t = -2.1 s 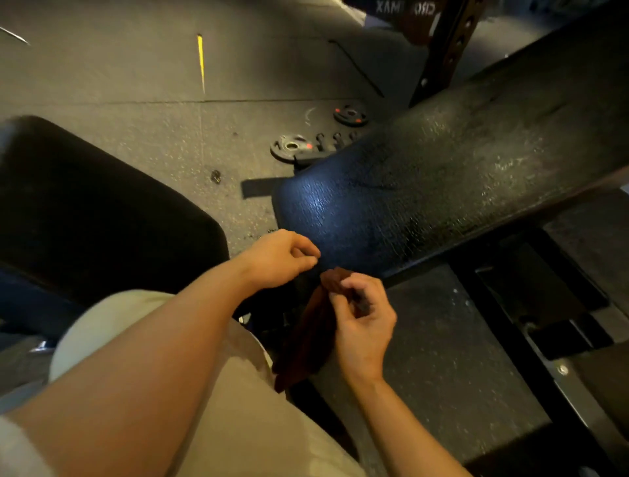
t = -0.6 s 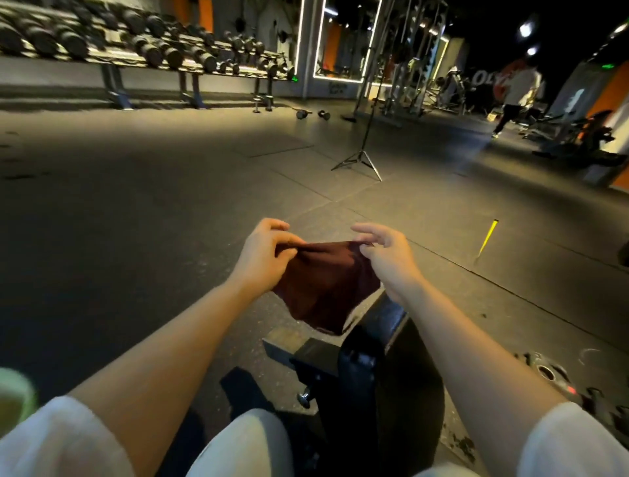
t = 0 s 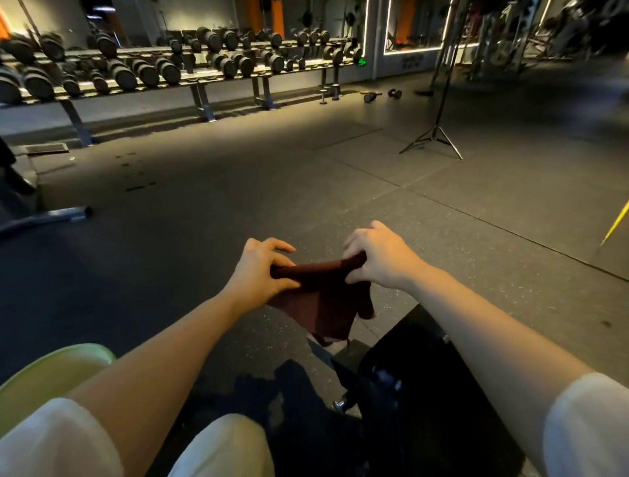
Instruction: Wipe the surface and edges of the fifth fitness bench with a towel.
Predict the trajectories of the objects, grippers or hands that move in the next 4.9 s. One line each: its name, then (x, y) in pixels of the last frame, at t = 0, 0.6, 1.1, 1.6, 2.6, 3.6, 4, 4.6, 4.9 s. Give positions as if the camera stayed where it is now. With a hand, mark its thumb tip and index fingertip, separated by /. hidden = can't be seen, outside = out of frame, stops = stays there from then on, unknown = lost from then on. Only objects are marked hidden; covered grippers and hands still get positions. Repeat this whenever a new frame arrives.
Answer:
dark red towel: (323, 296) (314, 208) (255, 80) (288, 32) (504, 1) (608, 151) (505, 226) (478, 296) (469, 298)
left hand: (296, 283)/(297, 269) (311, 205)/(311, 216) (244, 81)/(249, 85) (255, 29)/(269, 9) outside/(510, 5) outside (529, 236)/(535, 238) (473, 298)/(493, 304) (472, 303)/(496, 305)
right hand: (344, 275)/(342, 267) (343, 181)/(336, 176) (326, 50)/(306, 42) (312, 34)/(317, 30) outside (556, 171)/(565, 191) (468, 235)/(470, 255) (470, 302)/(481, 317) (466, 296)/(444, 304)

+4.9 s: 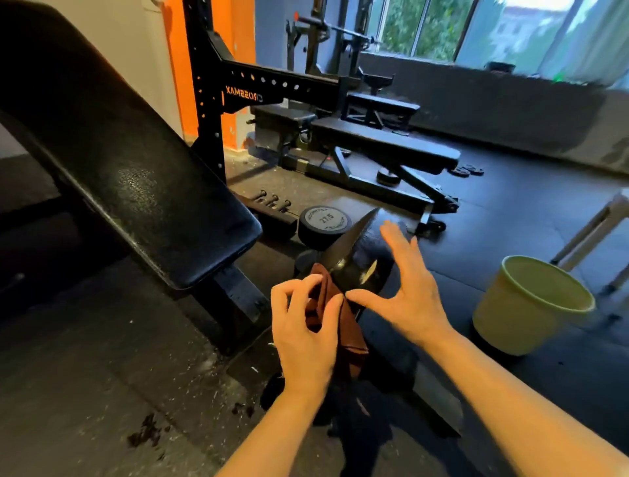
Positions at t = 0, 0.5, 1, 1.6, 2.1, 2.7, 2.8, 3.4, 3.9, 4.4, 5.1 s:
dark red towel: (336, 315) (334, 356) (339, 344) (342, 317) (274, 376) (310, 314) (294, 326) (306, 315) (290, 314) (255, 341) (303, 306)
left hand: (337, 296)/(321, 275) (321, 330)/(313, 319) (321, 301)/(319, 289) (332, 289)/(330, 272) (331, 300)/(330, 283) (313, 342)/(313, 301) (302, 349)/(295, 311) (313, 343)/(305, 311) (299, 352)/(298, 320) (277, 367)/(264, 343) (308, 346)/(310, 321)
right hand: (347, 291)/(380, 224) (347, 292)/(371, 232) (347, 281)/(372, 229) (346, 280)/(372, 228) (346, 278)/(372, 229) (346, 278)/(372, 229) (347, 278)/(373, 229) (346, 278)/(372, 229) (346, 277)/(372, 230) (336, 301)/(323, 262) (338, 297)/(325, 259)

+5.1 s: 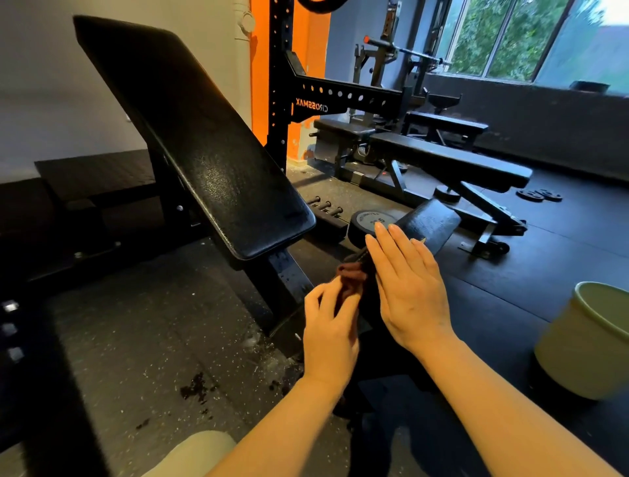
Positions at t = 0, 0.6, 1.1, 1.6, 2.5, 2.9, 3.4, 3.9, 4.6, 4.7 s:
dark red towel: (350, 278) (333, 328) (340, 308) (300, 313) (312, 318) (308, 307) (302, 314) (291, 344) (272, 340) (284, 330)
left hand: (351, 317)/(356, 291) (329, 326)/(326, 300) (338, 306)/(338, 285) (304, 331)/(302, 318) (315, 316)/(307, 301) (312, 319)/(309, 300) (308, 330)/(306, 309) (291, 359)/(289, 338) (283, 342)/(273, 331) (301, 340)/(292, 323)
right hand: (385, 268)/(376, 231) (385, 270)/(375, 234) (386, 271)/(376, 233) (375, 283)/(363, 248) (353, 298)/(350, 258) (352, 298)/(350, 259) (350, 298)/(349, 261) (334, 309)/(331, 276) stops

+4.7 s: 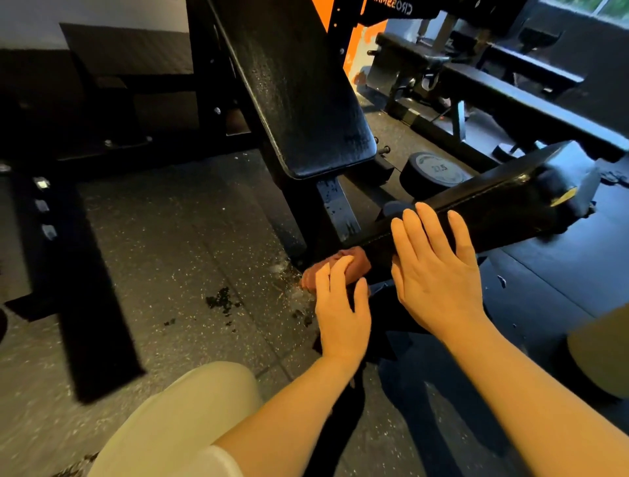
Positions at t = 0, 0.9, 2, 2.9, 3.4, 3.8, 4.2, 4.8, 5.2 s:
dark red towel: (339, 266) (318, 279) (316, 296) (238, 134) (243, 133) (244, 131) (258, 176) (222, 99) (235, 135)
left hand: (357, 280)/(350, 259) (333, 295)/(341, 267) (309, 300)/(305, 289) (241, 138)/(233, 117) (245, 140)/(240, 126) (247, 135)/(242, 121) (260, 179)/(254, 166) (226, 101)/(219, 86) (238, 136)/(233, 123)
right hand: (405, 255)/(410, 216) (402, 250)/(410, 214) (399, 251)/(409, 216) (299, 145)/(302, 124) (300, 155)/(288, 126) (296, 162)/(288, 129) (293, 162)/(288, 131) (291, 104)/(286, 98) (268, 87)/(274, 96)

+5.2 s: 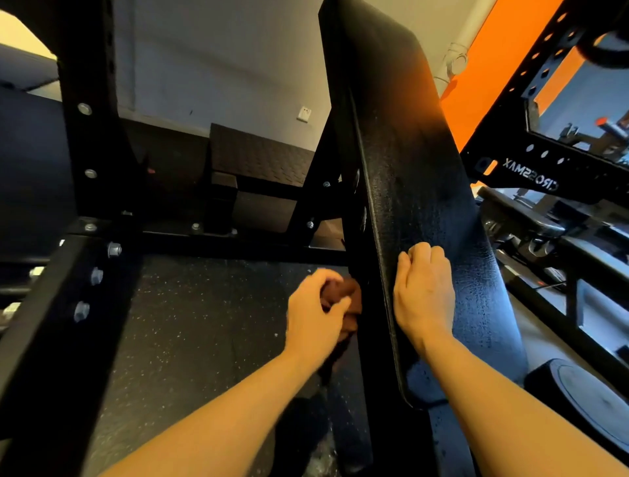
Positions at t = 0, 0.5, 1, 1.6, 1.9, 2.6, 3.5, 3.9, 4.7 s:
dark red towel: (343, 300) (356, 273) (355, 301) (347, 233) (340, 230) (359, 211) (349, 225) (351, 220) (330, 240)
left hand: (345, 300)/(346, 286) (359, 277)/(362, 258) (362, 313)/(363, 292) (351, 226)/(350, 212) (344, 229)/(342, 216) (363, 212)/(360, 196) (353, 221)/(360, 209) (357, 221)/(362, 209) (334, 234)/(333, 209)
right hand: (406, 252)/(408, 262) (414, 258)/(410, 265) (409, 262)/(404, 265) (386, 175)/(390, 177) (383, 181)/(387, 183) (395, 175)/(391, 190) (394, 174)/(389, 193) (393, 176)/(389, 193) (384, 178)/(385, 194)

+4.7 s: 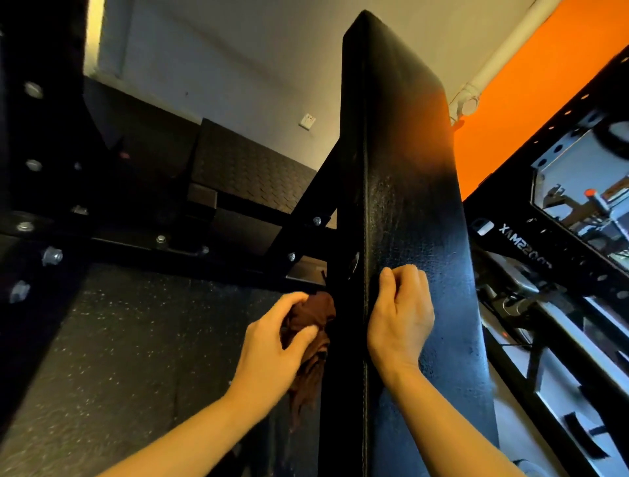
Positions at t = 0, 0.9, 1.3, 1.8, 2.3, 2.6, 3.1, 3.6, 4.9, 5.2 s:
dark red towel: (310, 339) (337, 267) (337, 265) (342, 272) (354, 250) (336, 244) (344, 240) (345, 232) (340, 200) (348, 147)
left hand: (316, 328)/(320, 301) (350, 272)/(351, 253) (351, 271)/(352, 253) (340, 276)/(345, 253) (354, 260)/(350, 247) (340, 264)/(337, 242) (353, 248)/(350, 232) (353, 231)/(350, 217) (352, 209)/(358, 178) (357, 142)/(359, 122)
right hand: (388, 270)/(385, 290) (385, 221)/(386, 248) (384, 223)/(386, 250) (387, 222)/(387, 247) (389, 223)/(387, 250) (392, 223)/(389, 252) (391, 223)/(387, 250) (392, 223)/(387, 251) (384, 156)/(386, 129) (383, 159)/(385, 133)

